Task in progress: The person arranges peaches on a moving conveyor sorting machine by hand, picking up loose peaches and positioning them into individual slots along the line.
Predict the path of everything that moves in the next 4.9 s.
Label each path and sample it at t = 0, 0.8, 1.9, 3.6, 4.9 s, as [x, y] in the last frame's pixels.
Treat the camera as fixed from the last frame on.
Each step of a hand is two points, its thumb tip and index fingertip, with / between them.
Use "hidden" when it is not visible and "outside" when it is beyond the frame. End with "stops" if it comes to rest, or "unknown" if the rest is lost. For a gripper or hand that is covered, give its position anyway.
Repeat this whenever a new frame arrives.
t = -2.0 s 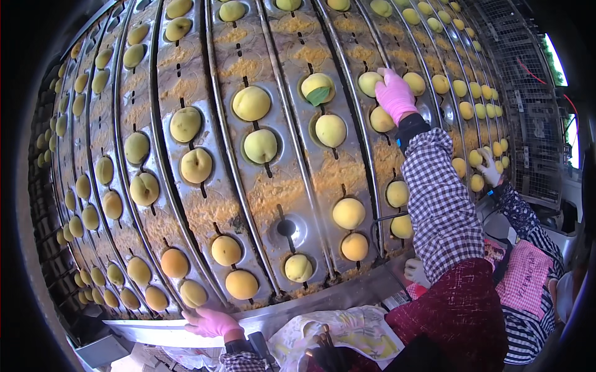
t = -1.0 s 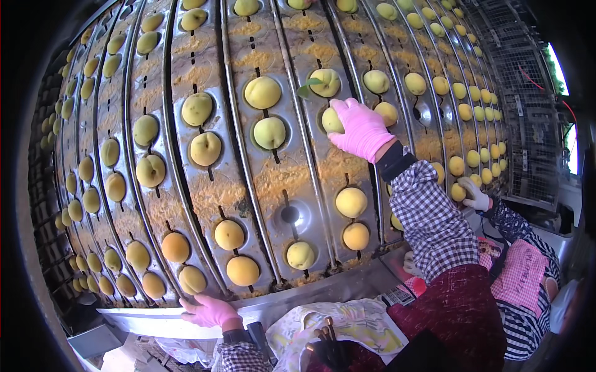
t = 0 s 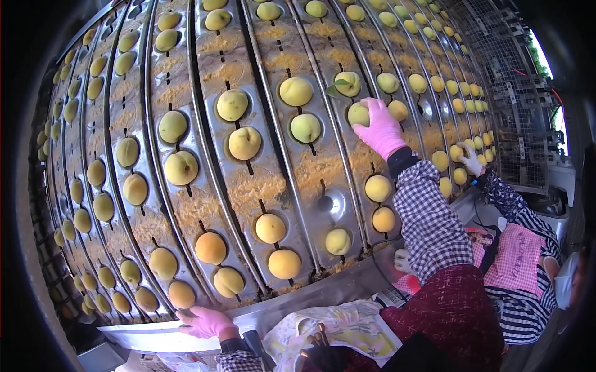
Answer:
left hand: [189, 308]/[175, 313] [183, 312]/[171, 315] [182, 311]/[170, 314] [155, 315]/[147, 318] [138, 314]/[130, 317]
right hand: [354, 125]/[362, 102] [359, 126]/[362, 104] [354, 125]/[370, 104] [293, 97]/[303, 70] [255, 151]/[254, 120]

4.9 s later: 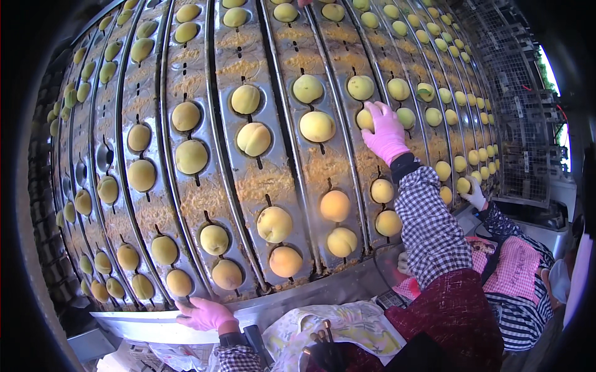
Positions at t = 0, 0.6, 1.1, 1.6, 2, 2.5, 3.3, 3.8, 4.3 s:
right hand: [364, 129]/[367, 104] [314, 145]/[316, 116] [317, 139]/[333, 112] [315, 141]/[335, 125] [315, 124]/[331, 103] [315, 90]/[323, 76] [260, 109]/[247, 87] [263, 151]/[265, 118] [206, 165]/[183, 146]

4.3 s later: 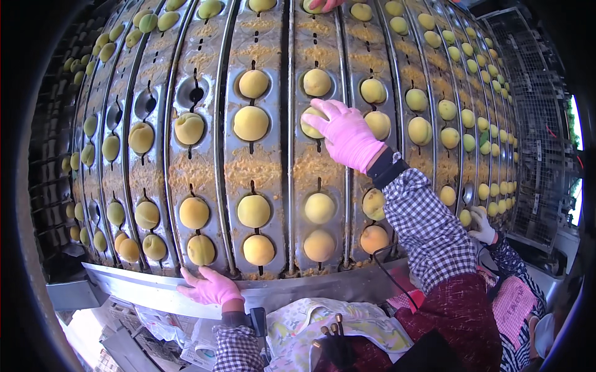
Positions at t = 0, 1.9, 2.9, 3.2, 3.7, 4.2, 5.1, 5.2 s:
golden peach: [121, 243] [121, 243] [125, 214] [140, 167] stops
left hand: [198, 268]/[179, 270] [162, 257]/[146, 259] [108, 218]/[114, 202] [145, 121]/[156, 109] [250, 95]/[275, 67] [253, 92]/[266, 61] [246, 84]/[253, 51] [232, 72]/[239, 51]
right hand: [327, 134]/[311, 109] [260, 148]/[264, 112] [313, 272]/[331, 263] [285, 277]/[305, 266] [276, 286]/[294, 273] [276, 287]/[294, 273] [272, 284]/[289, 271] [268, 285]/[284, 272]

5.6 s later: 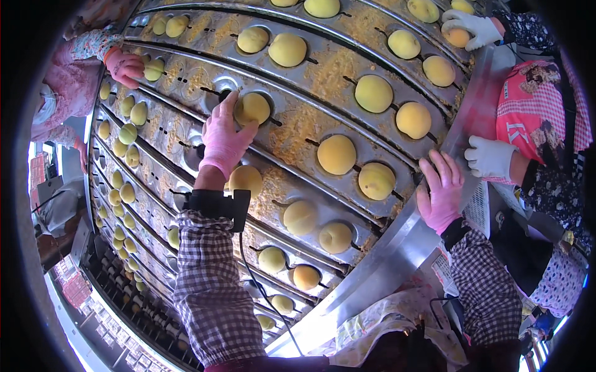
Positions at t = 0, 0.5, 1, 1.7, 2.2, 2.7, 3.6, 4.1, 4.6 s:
golden peach: [246, 181] [246, 181] [237, 174] [224, 169] stops
golden peach: [223, 173] [223, 173] [223, 173] [223, 173] [223, 173] [202, 151] [197, 146] stops
left hand: [253, 122]/[235, 92] [236, 107]/[218, 98] [246, 179]/[225, 148] [232, 182]/[211, 150] [200, 167]/[174, 153] [197, 135]/[185, 130] [206, 145]/[184, 128] [206, 146]/[188, 125] [161, 167]/[153, 155]
right hand: [423, 188]/[424, 161] [416, 198]/[418, 172] [417, 196]/[418, 170] [416, 195]/[416, 169] [406, 210]/[407, 186] [383, 243]/[385, 222] [380, 245]/[381, 223] [381, 244]/[382, 223] [374, 251]/[374, 231]

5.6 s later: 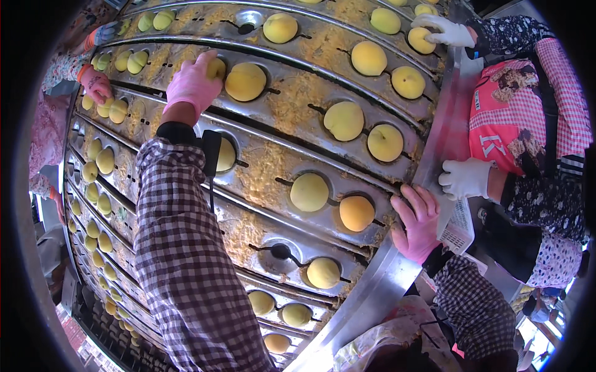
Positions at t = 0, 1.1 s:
left hand: [217, 77]/[213, 50] [193, 97]/[182, 88]

